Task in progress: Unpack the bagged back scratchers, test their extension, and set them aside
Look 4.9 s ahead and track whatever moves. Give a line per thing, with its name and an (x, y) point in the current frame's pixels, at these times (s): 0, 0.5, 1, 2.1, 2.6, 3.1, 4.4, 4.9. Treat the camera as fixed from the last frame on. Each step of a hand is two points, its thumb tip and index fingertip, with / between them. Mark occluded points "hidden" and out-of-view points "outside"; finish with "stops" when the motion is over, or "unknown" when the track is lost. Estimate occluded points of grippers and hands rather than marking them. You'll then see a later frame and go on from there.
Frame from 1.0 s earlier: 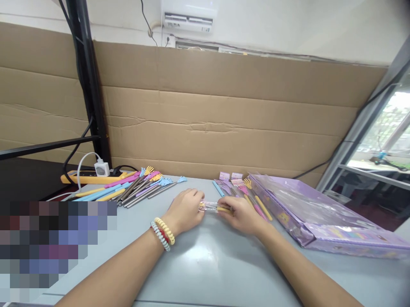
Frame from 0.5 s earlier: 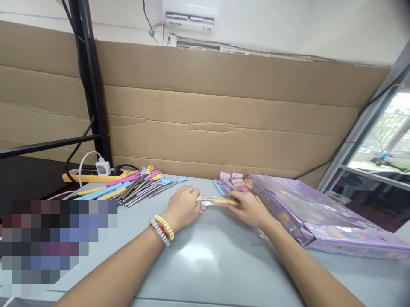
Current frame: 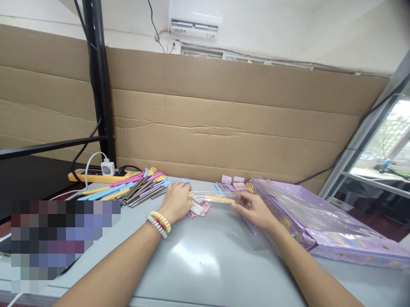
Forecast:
yellow telescopic back scratcher: (212, 198) (212, 198) (213, 197) (231, 187) (222, 193) (219, 201) (245, 190) (253, 190)
clear plastic sleeve bag: (212, 198) (213, 199) (216, 199) (220, 191) (215, 193) (211, 194) (215, 178) (215, 188)
left hand: (187, 196)/(190, 195) (187, 196)/(190, 194) (188, 196)/(190, 195) (188, 191)/(190, 192) (190, 188)/(191, 191) (190, 188)/(192, 191) (188, 186)/(188, 183) (187, 191)/(187, 184)
right hand: (233, 203)/(235, 202) (236, 201)/(234, 204) (232, 200)/(234, 209) (257, 183)/(260, 192) (240, 195)/(242, 199) (231, 208)/(228, 198) (241, 187)/(238, 192) (241, 189)/(250, 198)

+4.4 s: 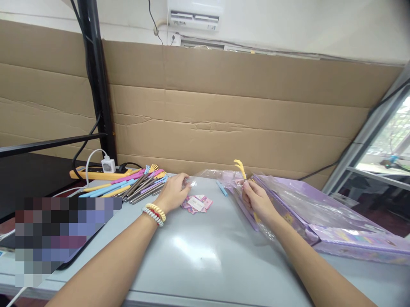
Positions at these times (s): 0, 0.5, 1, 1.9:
yellow telescopic back scratcher: (247, 186) (255, 186) (253, 187) (252, 191)
clear plastic sleeve bag: (217, 175) (217, 184) (218, 183) (246, 205)
left hand: (189, 183)/(189, 180) (188, 188)/(189, 181) (193, 189)/(191, 187) (198, 194)/(201, 196)
right hand: (243, 183)/(239, 189) (243, 185)/(252, 195) (242, 187)/(248, 196) (240, 187)/(245, 199)

